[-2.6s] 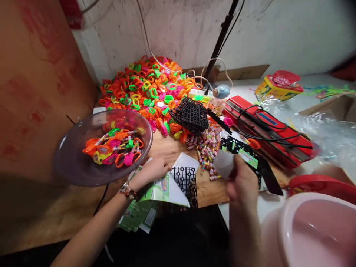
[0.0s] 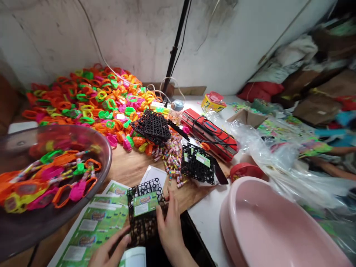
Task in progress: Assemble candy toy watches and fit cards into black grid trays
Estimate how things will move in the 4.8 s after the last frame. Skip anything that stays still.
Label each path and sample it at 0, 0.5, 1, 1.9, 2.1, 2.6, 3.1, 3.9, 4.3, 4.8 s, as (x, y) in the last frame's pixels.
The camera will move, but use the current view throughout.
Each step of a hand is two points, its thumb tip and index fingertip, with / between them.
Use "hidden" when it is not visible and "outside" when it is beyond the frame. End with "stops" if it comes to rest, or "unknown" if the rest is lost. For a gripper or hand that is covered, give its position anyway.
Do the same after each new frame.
black plastic grid tray: (147, 211) (202, 165) (204, 170) stops
black plastic grid tray: hidden hidden (151, 126) (134, 199) stops
green sticker sheet with white backing: (133, 258) (127, 251) (119, 242) (109, 239) (118, 227) (127, 221) (112, 248) (91, 243) stops
green label sticker: (145, 204) (204, 157) (208, 164) stops
green label sticker: hidden hidden hidden hidden hidden hidden (157, 232) (142, 187) (145, 187) (147, 187)
right hand: (160, 207)/(170, 188) (207, 154)/(212, 148) (161, 135)/(156, 126) (123, 231)/(112, 224) (132, 222)/(125, 219) (134, 239)/(123, 244) (175, 209)/(181, 179) (144, 187)/(130, 165) (143, 201)/(145, 178) (144, 214)/(155, 187)

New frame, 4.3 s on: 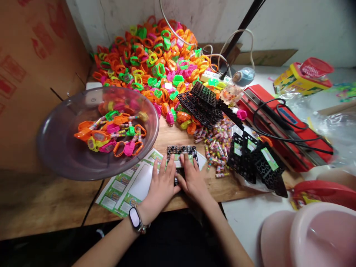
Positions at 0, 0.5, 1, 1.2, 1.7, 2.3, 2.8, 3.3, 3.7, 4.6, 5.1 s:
black plastic grid tray: (182, 165) (182, 165) (211, 174) (302, 162) (272, 173) stops
black plastic grid tray: hidden hidden hidden hidden (202, 93) (209, 89) (177, 183) stops
green sticker sheet with white backing: (138, 188) (138, 188) (138, 188) (146, 188) (148, 188) (140, 191) (143, 201) (165, 194) (163, 188) (171, 204) (162, 210)
green label sticker: (182, 159) (183, 159) (207, 153) (298, 153) (274, 166) stops
left hand: (182, 183)/(177, 162) (182, 179)/(175, 156) (181, 180)/(167, 151) (144, 180)/(132, 167) (143, 186)/(141, 179) (135, 189)/(140, 183) (138, 177)/(142, 176) (160, 175)/(156, 170) (160, 173)/(155, 168) (165, 186)/(161, 180) (157, 195)/(153, 189)
right hand: (177, 170)/(184, 150) (177, 182)/(191, 162) (228, 166)/(242, 157) (289, 166)/(311, 166) (207, 112)/(214, 98) (214, 111)/(216, 97) (191, 212)/(189, 199) (171, 203)/(161, 202) (168, 204)/(160, 193) (175, 240)/(161, 235) (165, 238)/(153, 223)

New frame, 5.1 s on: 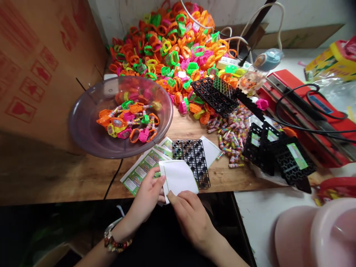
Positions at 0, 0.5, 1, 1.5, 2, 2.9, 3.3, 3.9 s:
black plastic grid tray: (192, 162) (192, 162) (192, 162) (192, 162) (192, 162) (281, 142) (293, 146) (319, 145)
stack of labeled black grid trays: (263, 146) (263, 146) (263, 146) (263, 146) (263, 146) (263, 146) (262, 129) (260, 121)
green sticker sheet with white backing: (178, 179) (161, 188) (149, 170) (153, 167) stops
green label sticker: hidden (180, 197) (193, 156) (187, 152) (188, 153) (286, 131) (297, 134) (293, 137)
left hand: (171, 174)/(166, 171) (156, 174)/(152, 170) (158, 170)/(155, 163) (193, 183)/(186, 162) (189, 177)/(187, 158) (206, 165)/(199, 141) (278, 130)/(264, 125) (261, 145)/(250, 117)
right hand: (178, 211)/(167, 196) (185, 226)/(172, 219) (187, 150)/(177, 127) (183, 152)/(168, 131) (180, 165)/(185, 145) (296, 140)/(297, 137) (297, 141)/(314, 156) (302, 149)/(310, 143)

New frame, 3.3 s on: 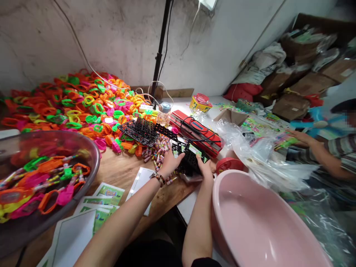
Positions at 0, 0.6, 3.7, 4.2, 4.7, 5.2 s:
black plastic grid tray: (194, 161) (191, 160) (230, 220) stops
stack of labeled black grid trays: (180, 154) (170, 152) hidden hidden hidden hidden
green sticker sheet with white backing: (72, 239) (72, 239) (149, 198) (149, 198) (186, 165) (186, 175)
blank white backing sheet: (140, 185) (140, 185) (147, 175) (139, 175) hidden hidden
green sticker sheet with white backing: hidden hidden (74, 236) (74, 236) (74, 236) (62, 255)
green label sticker: (195, 151) (189, 156) (234, 221) stops
left hand: (184, 154)/(179, 151) (172, 170)/(165, 150) (146, 197)/(138, 182) (131, 208)/(128, 193) unknown
right hand: (198, 156)/(210, 161) (193, 163)/(199, 156) unknown

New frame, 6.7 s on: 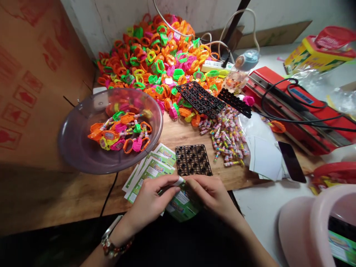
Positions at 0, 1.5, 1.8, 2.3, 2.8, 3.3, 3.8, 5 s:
green sticker sheet with white backing: (182, 200) (175, 206) (173, 192) (181, 175) (179, 184) (179, 184) (161, 176) (152, 172)
green label sticker: hidden hidden hidden hidden hidden (191, 174) (218, 168) (195, 163)
left hand: (181, 188)/(185, 181) (174, 195)/(177, 186) (171, 193)/(175, 185) (173, 197)/(180, 185) (172, 185)/(172, 184) (173, 190)/(175, 189) (151, 170)/(145, 167) (187, 167)/(188, 156)
right hand: (187, 180)/(178, 185) (186, 176)/(175, 186) (182, 185)/(176, 178) (185, 183)/(191, 165) (187, 182)/(194, 164) (197, 171)/(201, 159) (220, 171)/(241, 160) (202, 159)/(211, 142)

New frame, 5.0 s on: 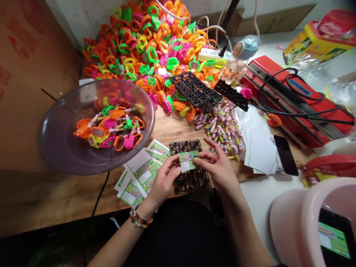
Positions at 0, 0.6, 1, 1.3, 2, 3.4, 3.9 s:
black plastic grid tray: hidden hidden hidden hidden (195, 89) (173, 156) (173, 156)
green sticker sheet with white backing: (145, 171) (145, 171) (145, 171) (145, 171) (141, 171) (175, 170) (172, 162)
green label sticker: (189, 161) (187, 153) (187, 155) (189, 155) (181, 153) hidden hidden
left hand: (180, 166)/(182, 153) (189, 174)/(185, 155) (185, 174)/(184, 155) (183, 173)/(181, 153) (134, 175)/(118, 166) (157, 177)/(146, 156) (163, 178)/(133, 147)
right hand: (196, 157)/(205, 138) (194, 151)/(207, 136) (187, 157)/(200, 138) (176, 164)/(188, 147) (193, 108)/(213, 81) (171, 187)/(161, 184) (171, 188)/(164, 174)

